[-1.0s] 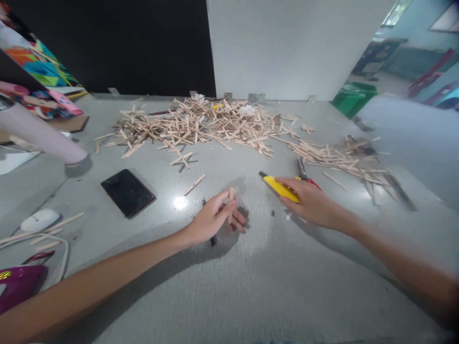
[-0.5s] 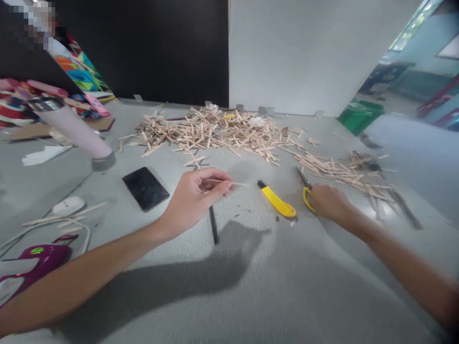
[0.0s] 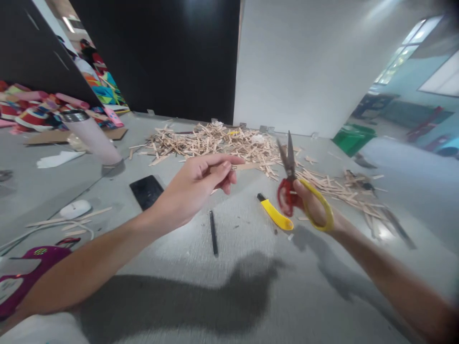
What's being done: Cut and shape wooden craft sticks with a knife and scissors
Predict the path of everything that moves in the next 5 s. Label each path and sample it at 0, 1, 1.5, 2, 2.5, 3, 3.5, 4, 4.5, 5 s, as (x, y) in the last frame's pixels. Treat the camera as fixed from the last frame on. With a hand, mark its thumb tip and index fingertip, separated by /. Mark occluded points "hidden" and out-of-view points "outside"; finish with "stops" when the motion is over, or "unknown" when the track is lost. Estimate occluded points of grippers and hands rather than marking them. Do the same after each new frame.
scissors with red and yellow handles: (292, 180) (262, 220) (263, 224) (263, 226) (262, 227) (262, 221) (263, 221) (263, 219) (263, 222) (263, 226)
wooden craft stick: (239, 167) (258, 197) (260, 207) (261, 209) (259, 207) (256, 192) (259, 202) (259, 204) (259, 206) (258, 209)
left hand: (234, 163)/(243, 168) (258, 199)/(247, 229) (260, 208)/(246, 240) (260, 212)/(247, 241) (258, 210)/(248, 239) (253, 193)/(246, 227) (257, 205)/(248, 234) (257, 204)/(253, 232) (258, 206)/(251, 236) (261, 214)/(251, 241)
right hand: (292, 179)/(288, 201) (258, 255)/(248, 228) (252, 241)/(250, 240) (254, 241)/(256, 246) (254, 238)/(253, 246) (258, 244)/(247, 235) (257, 245)/(254, 237) (256, 243)/(255, 236) (254, 246)/(254, 237) (251, 245)/(253, 242)

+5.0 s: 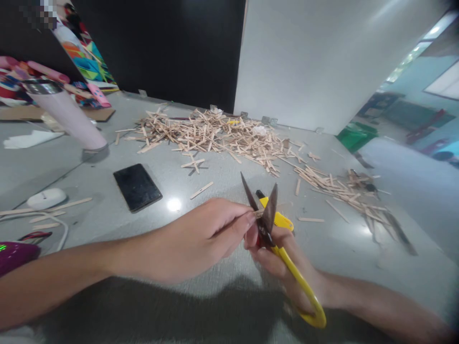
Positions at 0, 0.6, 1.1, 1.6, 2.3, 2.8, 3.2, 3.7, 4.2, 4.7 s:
scissors with red and yellow handles: (265, 236) (266, 237) (266, 234) (267, 216) (283, 230) stops
wooden craft stick: (260, 213) (260, 212) (259, 208) (254, 192) (250, 178) (250, 183) (251, 182) (247, 180) (248, 176) (249, 183)
left hand: (263, 220)/(249, 251) (258, 215)/(249, 251) (258, 211)/(249, 247) (248, 184)/(247, 215) (247, 178)/(252, 207) (249, 184)/(253, 212) (250, 182)/(253, 211) (243, 185)/(231, 208) (248, 181)/(230, 211) (249, 188)/(227, 218)
right hand: (249, 256)/(251, 250) (253, 256)/(252, 253) (253, 252)/(254, 251) (270, 233)/(259, 245) (273, 249)/(289, 262) (271, 249)/(297, 263) (269, 246)/(299, 262) (267, 249)/(297, 266) (278, 250)/(289, 266) (272, 246)/(297, 267)

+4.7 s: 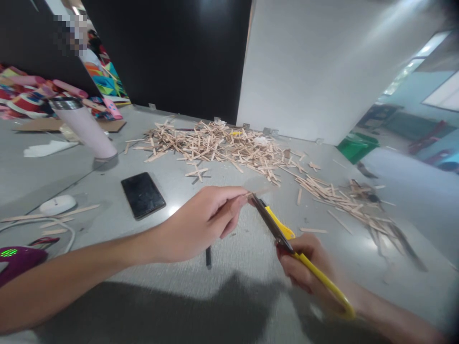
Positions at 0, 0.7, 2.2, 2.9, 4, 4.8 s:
left hand: (250, 198)/(229, 228) (245, 199)/(228, 226) (245, 196)/(253, 198) (246, 195)/(251, 201) (244, 194)/(251, 198) (244, 194)/(251, 195)

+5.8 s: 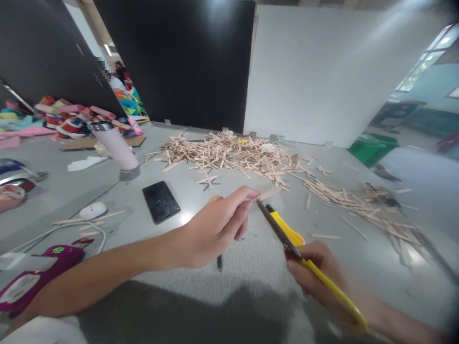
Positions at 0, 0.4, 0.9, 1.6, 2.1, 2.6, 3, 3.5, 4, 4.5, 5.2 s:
yellow utility knife: (285, 227) (285, 227) (285, 227) (285, 227) (285, 227) (285, 227) (285, 220) (285, 214) stops
scissors with red and yellow handles: (291, 251) (291, 249) (289, 247) (287, 240) (287, 238) (281, 237) (281, 232) (285, 227) (296, 223) (294, 255) (291, 263)
wooden craft stick: (257, 199) (256, 199) (255, 199) (245, 190) (248, 184) (245, 192) (247, 194) (249, 192) (249, 199) (248, 211) (246, 212)
left hand: (250, 203)/(259, 205) (251, 206)/(259, 207) (247, 206)/(256, 206) (241, 192)/(248, 195) (244, 188)/(246, 193) (244, 189)/(239, 203) (239, 193)/(243, 201) (240, 194)/(246, 195) (245, 190)/(243, 199) (247, 194)/(242, 211) (246, 199)/(241, 218)
right hand: (278, 263)/(306, 286) (276, 259)/(307, 284) (284, 256)/(315, 303) (284, 247)/(313, 288) (275, 246)/(299, 270) (269, 243)/(290, 264) (274, 238)/(290, 248) (276, 234)/(287, 237) (299, 227)/(286, 242) (307, 268)/(297, 296) (291, 274)/(296, 296)

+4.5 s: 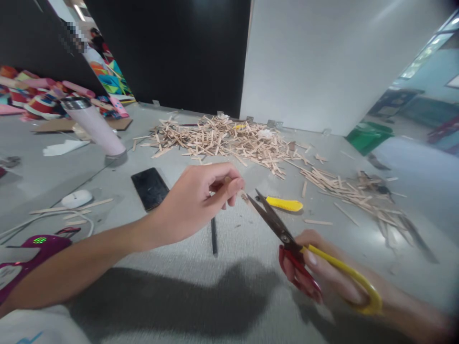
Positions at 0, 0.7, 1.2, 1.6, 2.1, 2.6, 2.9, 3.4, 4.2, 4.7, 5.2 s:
scissors with red and yellow handles: (290, 242) (286, 248) (283, 247) (279, 247) (279, 241) (282, 245) (280, 246) (280, 248) (281, 248) (280, 246) (281, 244)
left hand: (244, 180)/(238, 199) (242, 186)/(236, 205) (246, 188)/(237, 206) (248, 188)/(239, 206) (253, 184)/(248, 203) (251, 189)/(246, 209) (249, 187)/(247, 207) (251, 193)/(241, 220) (248, 193)/(245, 214) (250, 197)/(243, 217) (254, 193)/(253, 202)
right hand: (303, 255)/(290, 279) (287, 259)/(289, 278) (277, 257)/(296, 289) (264, 258)/(293, 283) (264, 253)/(298, 280) (272, 254)/(306, 296) (273, 259)/(290, 281) (269, 256)/(293, 281) (265, 260)/(304, 291) (270, 256)/(318, 303) (284, 248)/(300, 295)

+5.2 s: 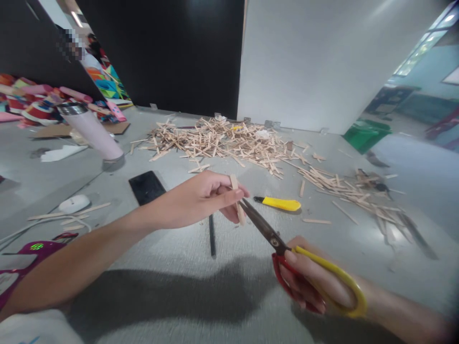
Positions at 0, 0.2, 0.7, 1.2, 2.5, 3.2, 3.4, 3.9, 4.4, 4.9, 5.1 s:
wooden craft stick: (238, 200) (238, 197) (238, 196) (239, 196) (243, 191) (245, 189) (247, 189) (248, 191) (239, 193) (238, 197) (240, 198)
left hand: (250, 194)/(250, 203) (251, 203)/(244, 203) (252, 192)/(241, 212) (247, 185)/(245, 206) (252, 182)/(258, 202) (254, 180)/(261, 186) (254, 184)/(261, 182) (252, 185)/(266, 193) (247, 185)/(252, 207) (248, 189)/(248, 216) (250, 188)/(251, 213)
right hand: (280, 248)/(298, 295) (279, 248)/(302, 295) (279, 249)/(305, 295) (277, 243)/(302, 299) (272, 248)/(296, 291) (279, 251)/(292, 285) (279, 248)/(295, 288) (270, 254)/(304, 287) (272, 260)/(285, 280) (273, 256)/(293, 297) (268, 256)/(289, 287)

